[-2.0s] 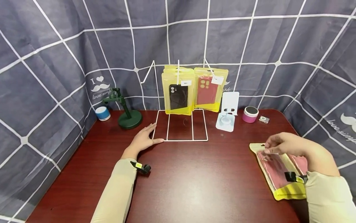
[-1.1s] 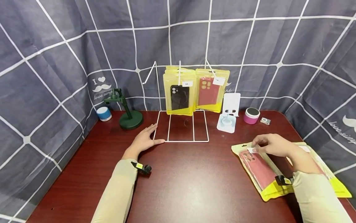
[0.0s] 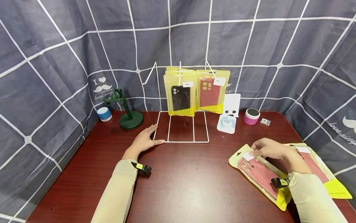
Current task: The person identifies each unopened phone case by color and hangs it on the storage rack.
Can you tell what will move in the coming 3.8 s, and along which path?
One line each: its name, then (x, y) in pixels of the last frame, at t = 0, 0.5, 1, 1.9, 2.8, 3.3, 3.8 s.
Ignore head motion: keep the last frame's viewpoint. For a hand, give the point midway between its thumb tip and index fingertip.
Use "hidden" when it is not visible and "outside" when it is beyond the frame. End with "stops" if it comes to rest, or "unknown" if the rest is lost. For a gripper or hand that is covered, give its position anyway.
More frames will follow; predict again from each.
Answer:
pink phone case in yellow pouch: (261, 175) (260, 164) (255, 154) (240, 114) (223, 105) (223, 105) (216, 101)
right hand: (254, 155) (251, 142) (250, 135) (250, 98) (233, 87) (231, 87) (225, 85)

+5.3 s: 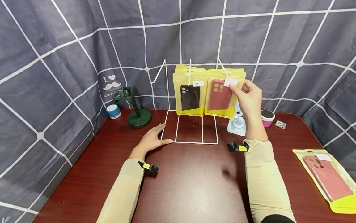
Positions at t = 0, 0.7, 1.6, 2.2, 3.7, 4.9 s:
pink phone case in yellow pouch: (328, 180) (328, 180) (328, 180) (328, 180) (309, 178) (305, 165)
right hand: (233, 82) (253, 84) (264, 103) (294, 125) (304, 160) (299, 147)

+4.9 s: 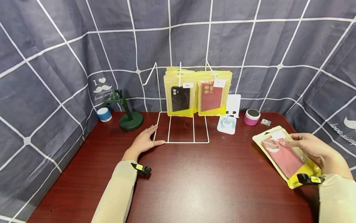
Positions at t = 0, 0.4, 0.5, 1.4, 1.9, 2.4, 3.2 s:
pink phone case in yellow pouch: (285, 157) (281, 138) (280, 136) (260, 120) (218, 102) (220, 105) hidden
right hand: (282, 142) (287, 127) (287, 125) (265, 108) (226, 91) (227, 96) unknown

